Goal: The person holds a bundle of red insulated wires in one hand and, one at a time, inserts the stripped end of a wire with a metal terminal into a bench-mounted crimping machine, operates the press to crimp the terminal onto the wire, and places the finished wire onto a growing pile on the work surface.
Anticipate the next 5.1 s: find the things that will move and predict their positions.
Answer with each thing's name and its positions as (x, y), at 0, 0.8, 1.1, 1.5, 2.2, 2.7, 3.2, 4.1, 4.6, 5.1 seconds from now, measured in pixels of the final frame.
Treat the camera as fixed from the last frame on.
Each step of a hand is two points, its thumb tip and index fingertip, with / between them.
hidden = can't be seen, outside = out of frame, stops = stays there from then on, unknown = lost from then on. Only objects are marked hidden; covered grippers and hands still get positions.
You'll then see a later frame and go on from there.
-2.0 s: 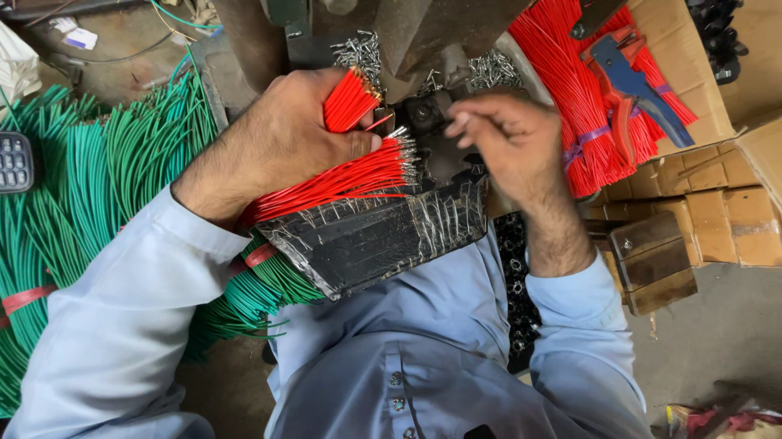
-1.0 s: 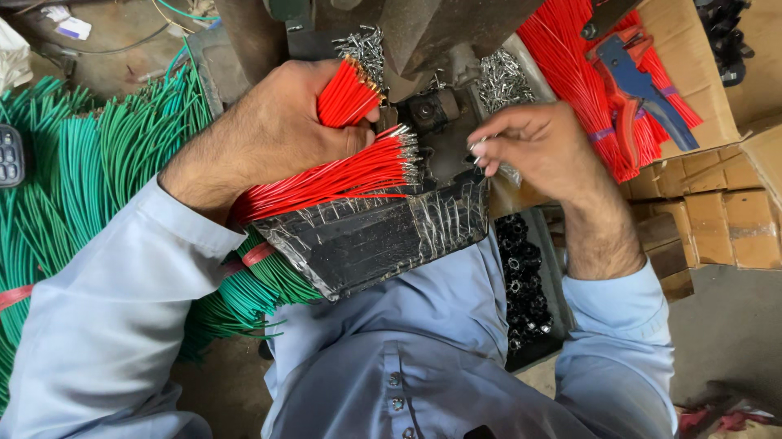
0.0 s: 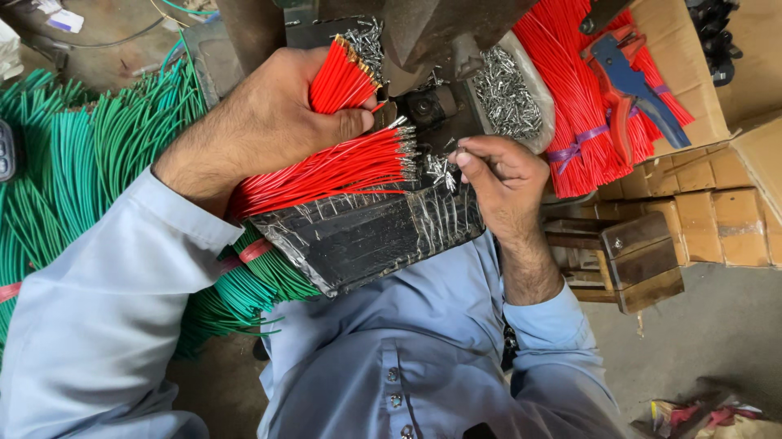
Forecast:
single red wire: hidden hidden hidden hidden hidden (377, 103) (376, 103) (375, 125) stops
left hand: (372, 121)/(366, 104) (363, 112)/(363, 97) (362, 110)/(362, 99) (362, 110)/(362, 99) (368, 116)/(365, 99) (360, 115)/(362, 103) (354, 113)/(359, 102) (363, 114)/(365, 102) (368, 121)/(367, 99) (366, 110)/(364, 94)
right hand: (461, 155)/(463, 140) (414, 100)/(413, 91) (401, 102)/(400, 98) (402, 101)/(406, 104) (441, 167)/(444, 155) (435, 100)/(430, 90) (401, 104)/(403, 100) (449, 152)/(446, 144) (457, 148)/(453, 135) (432, 103)/(425, 94)

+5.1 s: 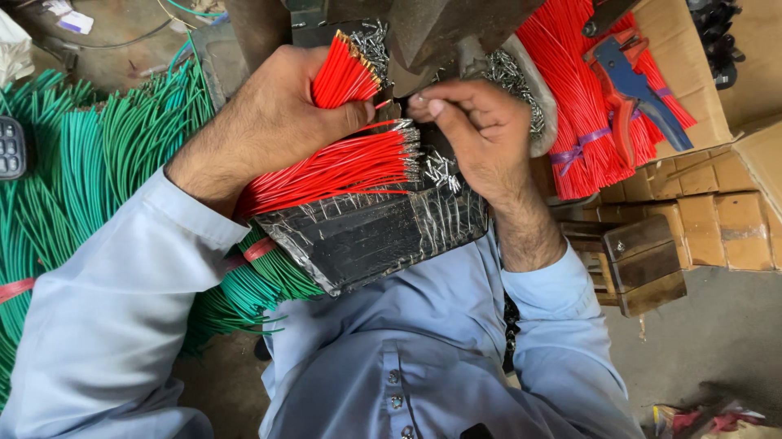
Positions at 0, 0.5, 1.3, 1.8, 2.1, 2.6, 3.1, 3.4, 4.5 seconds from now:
bundle of red wires: (342, 77) (344, 79) (350, 92) (345, 82) (345, 80) (343, 73) (338, 72) (349, 92) (342, 76)
left hand: (370, 111)/(368, 95) (369, 111)/(367, 95) (369, 129)/(369, 110) (373, 123)/(367, 104) (370, 117)/(367, 102) (366, 107)/(367, 94) (361, 105)/(364, 95) (372, 131)/(364, 118) (362, 109)/(366, 97)
right hand: (436, 105)/(428, 96) (406, 103)/(407, 101) (448, 131)/(439, 120) (451, 164)/(459, 158) (458, 130)/(452, 123) (406, 104)/(407, 96) (402, 104)/(403, 102) (440, 149)/(440, 140) (406, 103)/(406, 101)

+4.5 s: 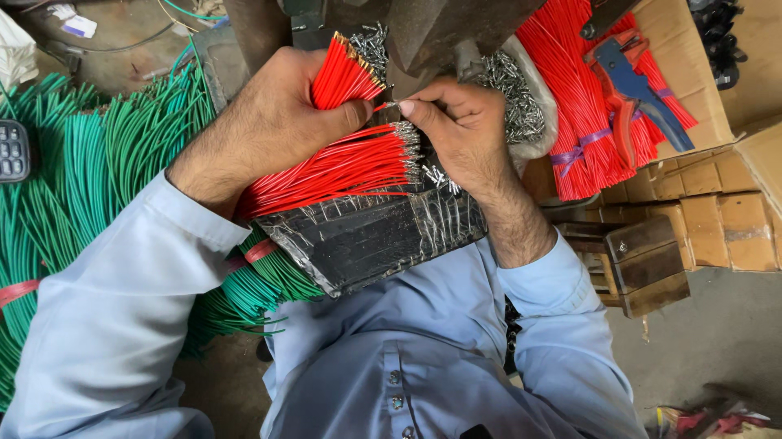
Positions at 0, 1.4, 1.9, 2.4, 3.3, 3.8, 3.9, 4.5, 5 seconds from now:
left hand: (362, 111)/(366, 98) (373, 119)/(368, 107) (379, 118)/(373, 105) (374, 109)/(372, 106) (357, 112)/(363, 112) (352, 115)/(361, 113) (357, 113)/(362, 110) (370, 117)/(368, 103) (364, 110)/(362, 103)
right hand: (406, 105)/(407, 103) (452, 147)/(447, 140) (446, 166)/(445, 156) (450, 117)/(447, 109) (410, 102)/(407, 97) (405, 104)/(407, 108) (405, 105)/(405, 100) (441, 163)/(446, 150) (420, 106)/(425, 92)

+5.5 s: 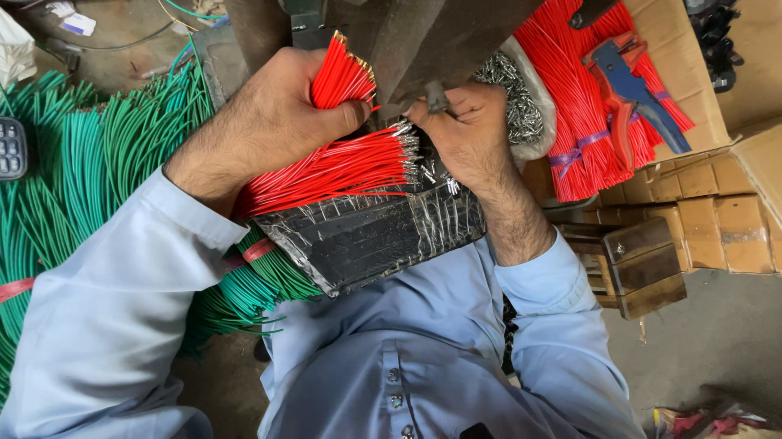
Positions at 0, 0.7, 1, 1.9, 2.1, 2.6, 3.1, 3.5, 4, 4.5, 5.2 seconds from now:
left hand: (358, 112)/(364, 105) (370, 119)/(366, 106) (373, 120)/(375, 103) (366, 107)/(364, 94) (377, 121)/(369, 109) (380, 121)/(370, 104) (366, 111)/(368, 102) (367, 101)/(361, 100) (371, 100)/(369, 93) (372, 105)/(370, 97) (365, 130)/(370, 111)
right hand: (409, 106)/(408, 107) (439, 157)/(441, 146) (429, 109)/(424, 99) (403, 103)/(402, 101) (421, 126)/(416, 118) (442, 137)/(444, 130) (411, 104)/(412, 101) (407, 104)/(407, 99) (414, 94)/(417, 79) (413, 88)/(411, 80) (418, 98)/(420, 78)

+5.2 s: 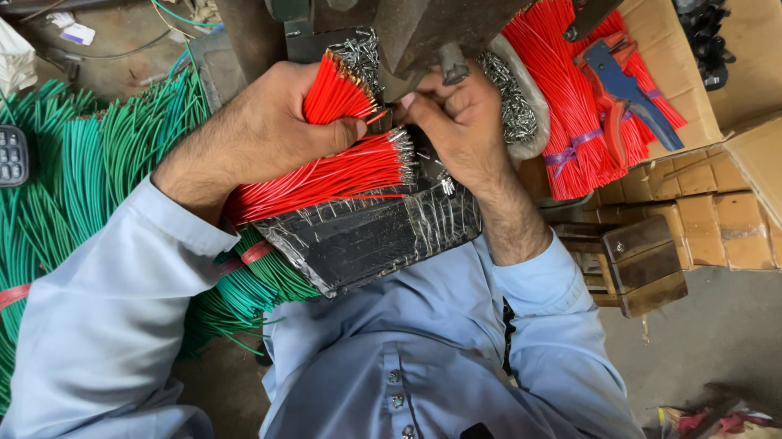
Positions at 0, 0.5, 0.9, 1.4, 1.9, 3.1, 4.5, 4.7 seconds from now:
left hand: (360, 133)/(365, 114) (365, 129)/(362, 113) (365, 131)/(360, 117) (361, 119)/(359, 107) (354, 115)/(356, 109) (366, 120)/(357, 110) stops
right hand: (413, 100)/(414, 81) (410, 168)/(402, 142) (472, 155)/(467, 144) (460, 141)/(469, 139) (410, 103)/(409, 104) (450, 161)/(449, 142) (412, 106)/(407, 101) (403, 109)/(403, 105)

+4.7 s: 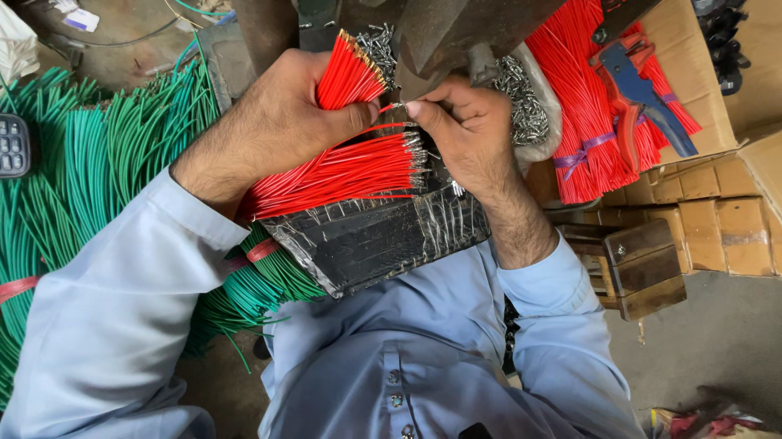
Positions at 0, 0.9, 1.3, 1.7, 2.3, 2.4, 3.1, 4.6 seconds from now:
single red wire: hidden hidden (387, 107) (385, 106) (385, 106) (388, 138) hidden hidden
left hand: (374, 111)/(376, 98) (381, 116)/(370, 104) (386, 120)/(373, 97) (371, 111)/(369, 103) (371, 109)/(367, 101) (379, 125)/(370, 116) (378, 116)/(377, 97) (377, 122)/(373, 110)
right hand: (413, 106)/(412, 102) (457, 155)/(452, 140) (453, 133)/(452, 117) (420, 105)/(421, 98) (414, 111)/(410, 107) (435, 136)/(430, 128) (464, 117)/(461, 109) (440, 154)/(439, 145)

